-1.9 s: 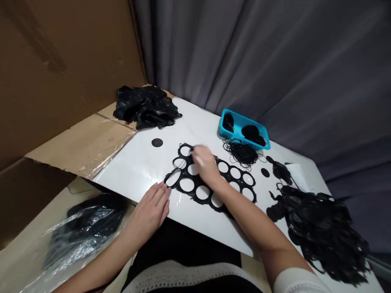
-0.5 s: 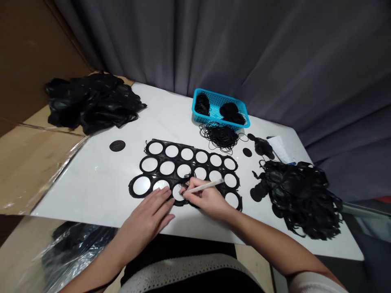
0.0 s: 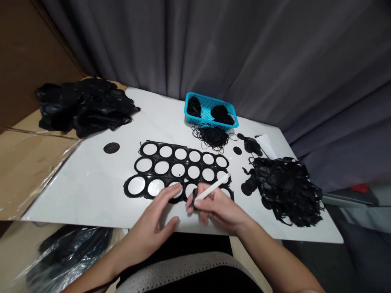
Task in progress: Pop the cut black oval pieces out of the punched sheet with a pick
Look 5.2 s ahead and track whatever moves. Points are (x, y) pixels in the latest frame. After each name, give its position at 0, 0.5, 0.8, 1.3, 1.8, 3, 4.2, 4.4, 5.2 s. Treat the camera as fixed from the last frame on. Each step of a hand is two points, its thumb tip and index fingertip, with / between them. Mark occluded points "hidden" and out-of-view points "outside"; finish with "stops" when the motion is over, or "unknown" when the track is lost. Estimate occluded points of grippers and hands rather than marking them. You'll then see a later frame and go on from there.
white pick tool: (211, 188) (236, 198) (248, 199) (237, 168) (233, 170) (187, 85) (240, 157) (237, 158) (226, 170)
bunch of black rubber rings: (193, 198) (200, 193) (204, 185) (205, 171) (200, 173) (189, 105) (198, 105) stops
left hand: (176, 217)/(181, 190) (205, 188)/(210, 187) (215, 175)/(215, 176) (209, 176)/(211, 164) (199, 163)/(197, 151) (151, 147)/(157, 148) (209, 178)/(216, 170) (217, 181)/(222, 170) (216, 182)/(223, 169)
right hand: (195, 202)/(202, 200) (220, 220)/(223, 215) (224, 221)/(229, 217) (217, 170)/(220, 175) (219, 176)/(221, 178) (184, 93)/(187, 90) (227, 158)/(228, 159) (224, 159)/(225, 161) (225, 162)/(223, 161)

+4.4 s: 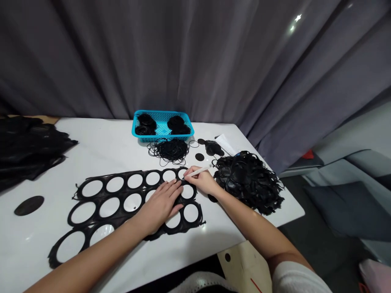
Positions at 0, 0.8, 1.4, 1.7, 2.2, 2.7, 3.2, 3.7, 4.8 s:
white pick tool: (197, 172) (191, 187) (206, 185) (205, 190) (205, 193) (227, 169) (213, 213) (216, 210) (217, 201)
bunch of black rubber rings: hidden hidden (188, 189) (188, 191) (188, 191) (210, 173) (194, 212) (202, 205) (206, 192)
left hand: (183, 204)/(186, 189) (182, 205)/(187, 188) (181, 219)/(185, 202) (180, 221)/(187, 202) (180, 220)/(187, 201) (181, 223)/(188, 204) (181, 245)/(192, 225) stops
right hand: (185, 177)/(187, 178) (188, 178)/(186, 178) (191, 192)/(192, 194) (190, 197)/(190, 199) (189, 199)/(189, 203) (211, 170)/(213, 173) (196, 218)/(201, 222) (203, 207)/(206, 213) (211, 198)/(206, 199)

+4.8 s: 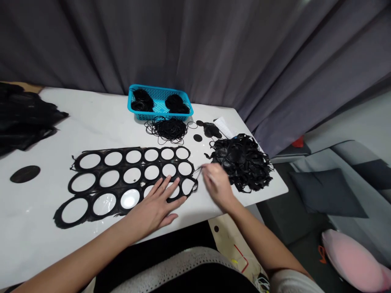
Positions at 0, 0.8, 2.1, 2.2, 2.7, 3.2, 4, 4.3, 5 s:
white pick tool: (211, 177) (187, 189) (183, 164) (182, 167) (181, 172) (195, 138) (177, 150) (178, 149) (202, 127)
bunch of black rubber rings: (201, 169) (171, 190) (170, 170) (169, 170) (168, 171) (181, 148) (168, 150) (168, 151) (190, 134)
left hand: (176, 212)/(186, 198) (161, 222)/(170, 205) (164, 200)/(167, 181) (163, 201)/(167, 182) (162, 201)/(168, 182) (162, 201)/(167, 183) (163, 190)/(167, 173) stops
right hand: (205, 175)/(201, 176) (172, 199)/(179, 201) (168, 174)/(175, 174) (168, 177)/(173, 178) (168, 179)/(171, 183) (181, 142)/(187, 145) (165, 156)/(169, 159) (166, 157)/(168, 159) (188, 130)/(190, 134)

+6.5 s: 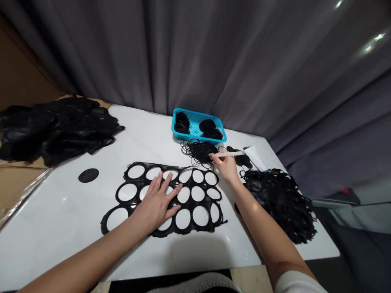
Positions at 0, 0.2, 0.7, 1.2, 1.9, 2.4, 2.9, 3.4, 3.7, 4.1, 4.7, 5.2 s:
white pick tool: (228, 154) (233, 151) (210, 157) (180, 172) (206, 144) (164, 163) (161, 171) (161, 171) (160, 179) (185, 139) (143, 167) (141, 168)
bunch of black rubber rings: (213, 158) (215, 155) (196, 163) (170, 173) (197, 148) (154, 174) (147, 177) (147, 177) (148, 177) (171, 151) (130, 175) (128, 176)
left hand: (178, 204)/(182, 185) (177, 203)/(181, 185) (167, 202)/(167, 182) (164, 204)/(165, 185) (163, 204)/(165, 186) (148, 204)/(146, 185) (149, 205)/(147, 185) (149, 205)/(148, 185) (148, 205)/(148, 185) (148, 205)/(147, 186) (134, 203)/(131, 186) (133, 203)/(131, 186)
right hand: (209, 154)/(214, 159) (215, 150)/(222, 154) (196, 158)/(201, 159) (166, 180)/(171, 180) (193, 148)/(193, 152) (148, 173)/(158, 172) (148, 181)/(155, 183) (148, 180)/(155, 181) (147, 185)/(151, 188) (170, 146)/(175, 148) (129, 180)/(137, 179) (127, 181)/(135, 181)

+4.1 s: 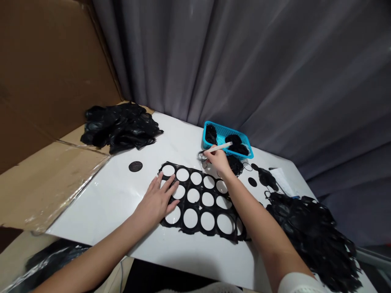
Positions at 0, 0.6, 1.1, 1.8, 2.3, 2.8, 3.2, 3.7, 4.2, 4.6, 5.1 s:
white pick tool: (218, 147) (180, 165) (178, 166) (204, 145) (214, 172) (208, 198) (177, 183) (175, 184) (196, 154) (194, 182) (191, 188)
bunch of black rubber rings: (203, 155) (169, 170) (168, 170) (194, 153) (192, 185) (190, 219) (165, 189) (164, 188) (187, 156) (177, 186) (176, 192)
left hand: (178, 199)/(179, 183) (168, 194)/(166, 179) (168, 194)/(167, 179) (167, 192)/(165, 180) (194, 190)/(198, 167) (169, 219)/(176, 207) (162, 221)/(165, 206) (162, 221)/(166, 206) (161, 219)/(166, 206) (172, 220)/(176, 202) (171, 220)/(175, 202)
right hand: (203, 151)/(207, 154) (168, 173)/(174, 174) (167, 174)/(172, 176) (194, 151)/(197, 153) (193, 185)/(202, 184) (194, 214)/(201, 209) (164, 196)/(167, 198) (163, 193)/(166, 196) (186, 159)/(186, 163) (179, 191)/(186, 192) (178, 197)/(184, 199)

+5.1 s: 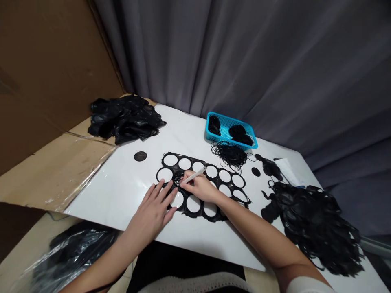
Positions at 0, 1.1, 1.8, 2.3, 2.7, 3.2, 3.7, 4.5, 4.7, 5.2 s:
white pick tool: (194, 176) (210, 175) (209, 178) (226, 160) (244, 164) (242, 168) (227, 183) (268, 170) stops
black punched rubber sheet: (199, 186) (199, 184) (199, 184) (199, 184) (202, 184) (203, 183) (202, 183) (203, 183) (204, 184) (212, 184)
bunch of black rubber rings: (179, 179) (195, 177) (195, 177) (216, 159) (224, 170) (225, 172) (212, 182) (247, 174) stops
left hand: (175, 205)/(179, 189) (188, 206)/(194, 190) (187, 206)/(194, 190) (187, 206)/(192, 191) (202, 204)/(208, 192) (220, 232)/(231, 215) (208, 212)/(213, 196) (216, 211)/(220, 198) (227, 218)/(239, 214) (245, 218)/(259, 218)
right hand: (181, 184)/(187, 185) (197, 183)/(203, 184) (196, 184)/(201, 187) (217, 161)/(218, 166) (226, 167)/(232, 168) (226, 170)/(232, 171) (213, 187)/(219, 191) (248, 168)/(255, 171) (253, 170)/(259, 171) (251, 173)/(256, 176)

